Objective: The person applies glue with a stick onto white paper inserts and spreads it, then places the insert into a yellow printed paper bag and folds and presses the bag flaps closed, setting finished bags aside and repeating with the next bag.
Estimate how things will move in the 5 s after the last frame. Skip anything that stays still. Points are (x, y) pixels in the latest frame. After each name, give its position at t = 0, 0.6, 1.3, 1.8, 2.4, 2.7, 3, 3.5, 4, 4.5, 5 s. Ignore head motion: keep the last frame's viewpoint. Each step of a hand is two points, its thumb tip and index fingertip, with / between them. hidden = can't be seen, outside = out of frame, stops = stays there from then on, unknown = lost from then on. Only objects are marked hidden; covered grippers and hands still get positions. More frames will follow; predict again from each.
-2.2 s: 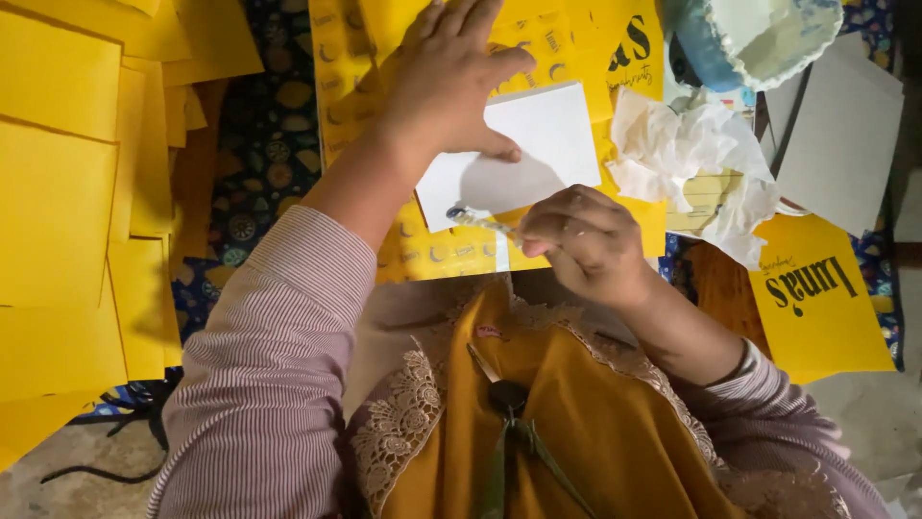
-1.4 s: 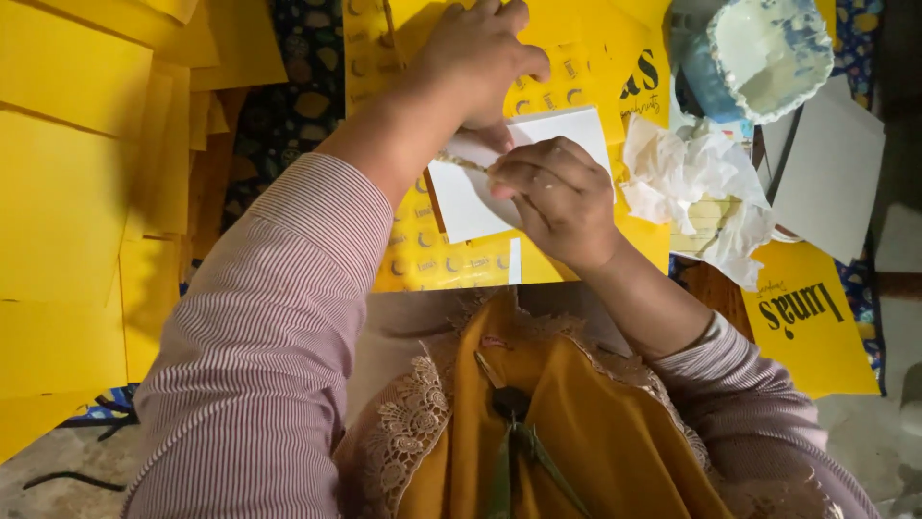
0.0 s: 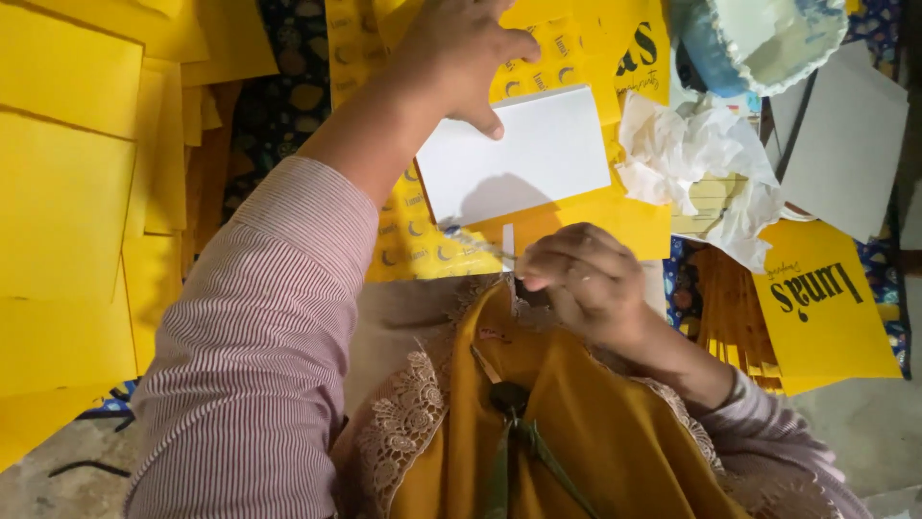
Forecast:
glue-covered brush stick: (483, 247) (641, 190) (628, 180) (627, 137) (630, 189) (576, 208) (492, 211) (833, 47) (798, 70) stops
yellow printed paper bag: (497, 87) (496, 87) (494, 86) (493, 85) (495, 88) (496, 85) (493, 88) (500, 76) (488, 79) (505, 101) (494, 64)
left hand: (485, 133)/(529, 49) (479, 132)/(528, 46) (477, 133)/(520, 47) (479, 133)/(519, 44) (477, 131)/(524, 48) (476, 132)/(526, 45) (479, 136)/(525, 48) (478, 126)/(518, 40) (479, 132)/(503, 53) (467, 89)/(482, 51) outside
right hand: (527, 264)/(526, 261) (709, 220)/(698, 224) (680, 197)/(670, 201) (667, 155)/(663, 159) (675, 209)/(668, 212) (617, 233)/(611, 238) (543, 236)/(537, 233) (861, 96)/(861, 78) (671, 196)/(675, 182) (514, 272)/(519, 244) (494, 230)/(514, 163)

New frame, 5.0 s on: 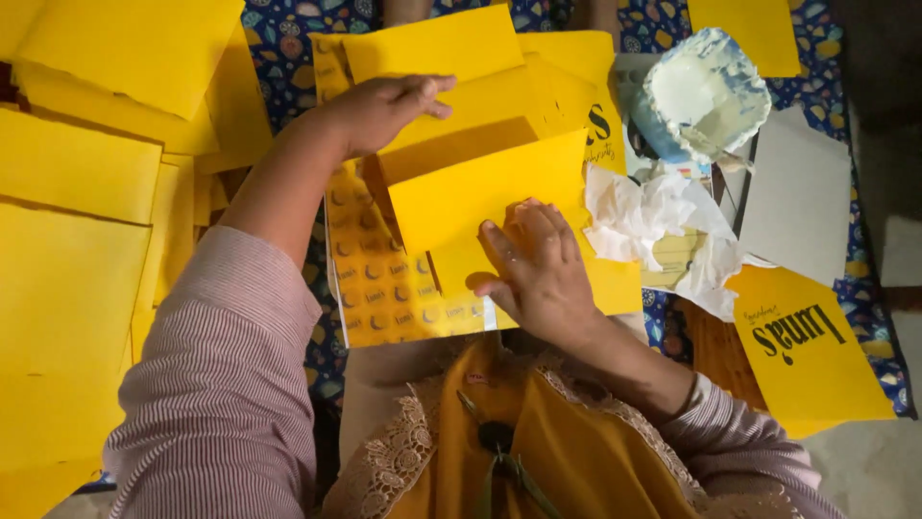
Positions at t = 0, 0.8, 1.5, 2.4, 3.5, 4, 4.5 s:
yellow printed paper bag: (464, 144) (465, 134) (456, 129) (448, 130) (434, 125) (453, 124) (461, 117)
crumpled white tissue: (660, 219) (660, 219) (660, 219) (660, 219) (660, 219) (660, 219) (734, 200)
left hand: (433, 88)/(453, 83) (447, 194)/(459, 103) (424, 239)/(458, 116) (476, 216)/(470, 146) (452, 196)/(401, 142) (458, 203)/(379, 144) (462, 207)/(372, 146)
right hand: (471, 285)/(486, 226) (456, 285)/(456, 206) (467, 196)/(478, 131) (469, 201)/(489, 121) (449, 239)/(458, 132) (533, 196)/(541, 118) (718, 206)/(757, 181)

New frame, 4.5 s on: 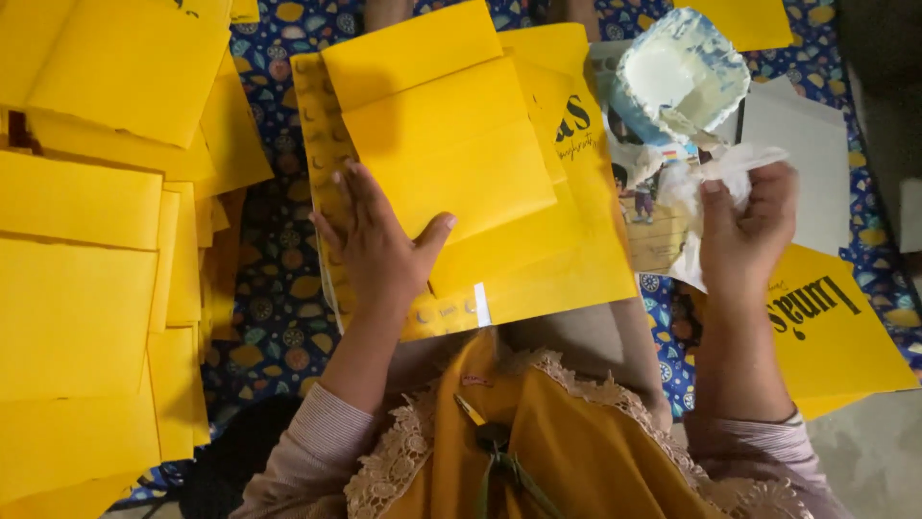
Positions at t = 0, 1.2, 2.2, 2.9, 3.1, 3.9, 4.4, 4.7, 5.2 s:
crumpled white tissue: (709, 187) (378, 178) (392, 189) (597, 190) (583, 171) (367, 125) (400, 233) (418, 231) (578, 170)
left hand: (449, 218)/(357, 168) (413, 218)/(347, 171) (433, 229)/(351, 171) (440, 220)/(358, 168) (450, 217)/(360, 169) (515, 295)/(497, 226) (520, 304)/(515, 251) (522, 311)/(512, 256) (521, 304)/(495, 232)
right hand: (701, 195)/(736, 167) (404, 249)/(391, 177) (414, 249)/(397, 170) (603, 195)/(613, 192) (583, 177)/(596, 164) (386, 148)/(386, 120) (433, 255)/(420, 241) (438, 247)/(422, 231) (589, 185)/(587, 178)

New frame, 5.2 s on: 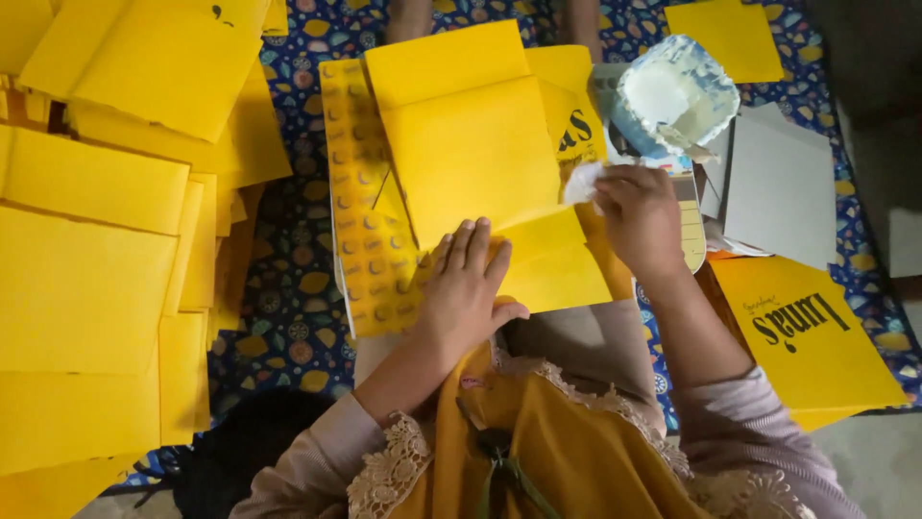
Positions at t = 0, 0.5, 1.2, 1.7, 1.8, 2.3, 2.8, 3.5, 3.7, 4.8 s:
yellow printed paper bag: (465, 138) (460, 140) (461, 142) (434, 155) (428, 161) (180, 203) (135, 109) (131, 96) stops
yellow printed paper bag: hidden hidden hidden hidden hidden (465, 182) (465, 182) (460, 172) (468, 187) (514, 156)
crumpled white tissue: (585, 183) (629, 195) (649, 214) (671, 204) stops
left hand: (528, 310)/(505, 239) (420, 204)/(392, 172) (421, 188)/(373, 177) (389, 212)/(360, 181) (378, 221)/(349, 191) (163, 291)/(103, 286) (120, 151)/(46, 165) (421, 237)/(392, 198) (415, 232)/(396, 225) (423, 201)/(419, 153)
right hand: (595, 198)/(594, 191) (640, 212)/(640, 197) (665, 237)/(696, 196) (772, 224)/(786, 199) (646, 219)/(650, 178) (408, 261)/(394, 190) (484, 220)/(481, 170) (538, 203)/(556, 149) (541, 201)/(569, 151) (493, 171)/(498, 148)

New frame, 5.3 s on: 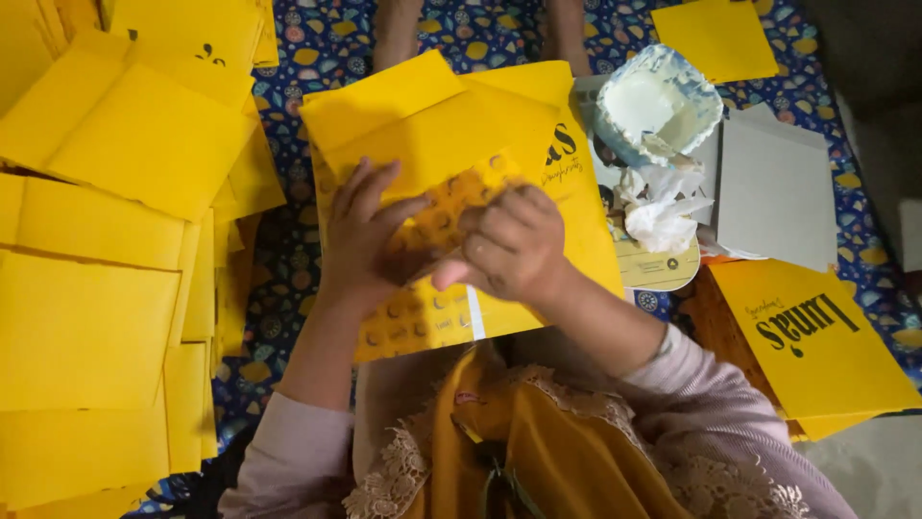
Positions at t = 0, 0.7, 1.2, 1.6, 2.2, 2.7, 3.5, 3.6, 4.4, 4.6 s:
yellow printed paper bag: (439, 180) (442, 198) (429, 199) (449, 207) (473, 194) (462, 181) (484, 279) (469, 269) (441, 218) (446, 220)
grey cardboard sheet: (774, 190) (774, 190) (774, 190) (774, 190) (774, 190) (774, 190) (449, 138) (444, 182) (454, 221) (457, 223)
left hand: (443, 244)/(427, 203) (398, 251)/(339, 204) (374, 269)/(346, 254) (370, 278)/(359, 280) (398, 208)/(388, 152) (405, 172)/(372, 123) (365, 188)/(370, 169) (358, 188)/(366, 169) (391, 231)/(381, 181) (392, 230)/(383, 182)
right hand: (433, 286)/(477, 252) (466, 277)/(464, 248) (441, 280)/(445, 223) (491, 215)/(510, 142) (508, 241)/(517, 179) (724, 214)/(739, 192) (570, 223)/(549, 220) (533, 222)/(521, 225) (515, 239)/(513, 206) (516, 239)/(516, 204)

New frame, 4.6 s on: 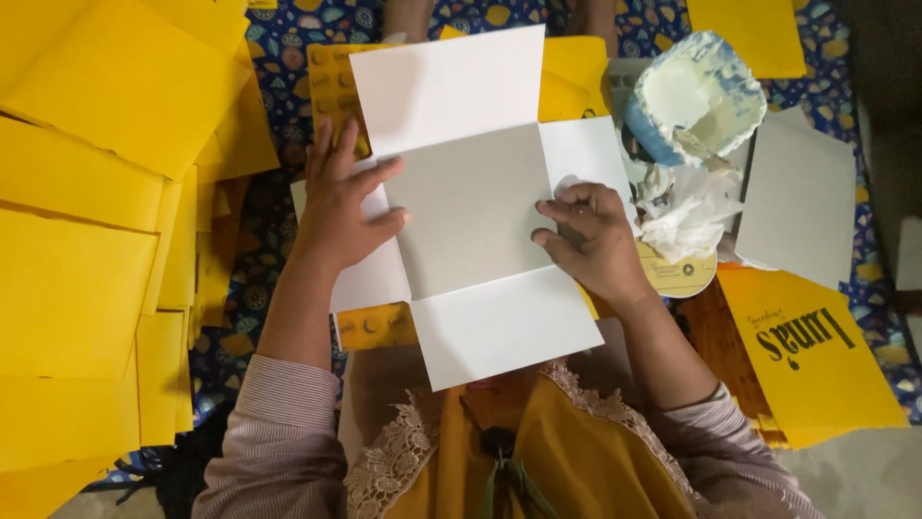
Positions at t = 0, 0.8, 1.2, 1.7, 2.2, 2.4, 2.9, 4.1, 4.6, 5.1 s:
glue-covered brush stick: (700, 150) (700, 150) (700, 150) (700, 150) (700, 150) (711, 154) (745, 107) (559, 202) (559, 148) (563, 240)
yellow printed paper bag: (468, 212) (471, 196) (472, 194) (478, 197) (481, 198) (482, 200) (483, 208) (474, 205) stops
left hand: (405, 213)/(401, 161) (476, 252)/(468, 200) (480, 256)/(470, 202) (484, 253)/(473, 200) (488, 256)/(476, 201) (488, 256)/(477, 200) (485, 259)/(474, 204) (481, 258)/(461, 199) stops
right hand: (537, 238)/(542, 202) (541, 229)/(542, 199) (541, 229)/(545, 201) (545, 227)/(545, 207) (718, 174)/(730, 169) (736, 191)/(767, 185) (806, 104)/(806, 102) (599, 212)/(598, 224) (597, 154)/(587, 156) (594, 226)/(582, 219)

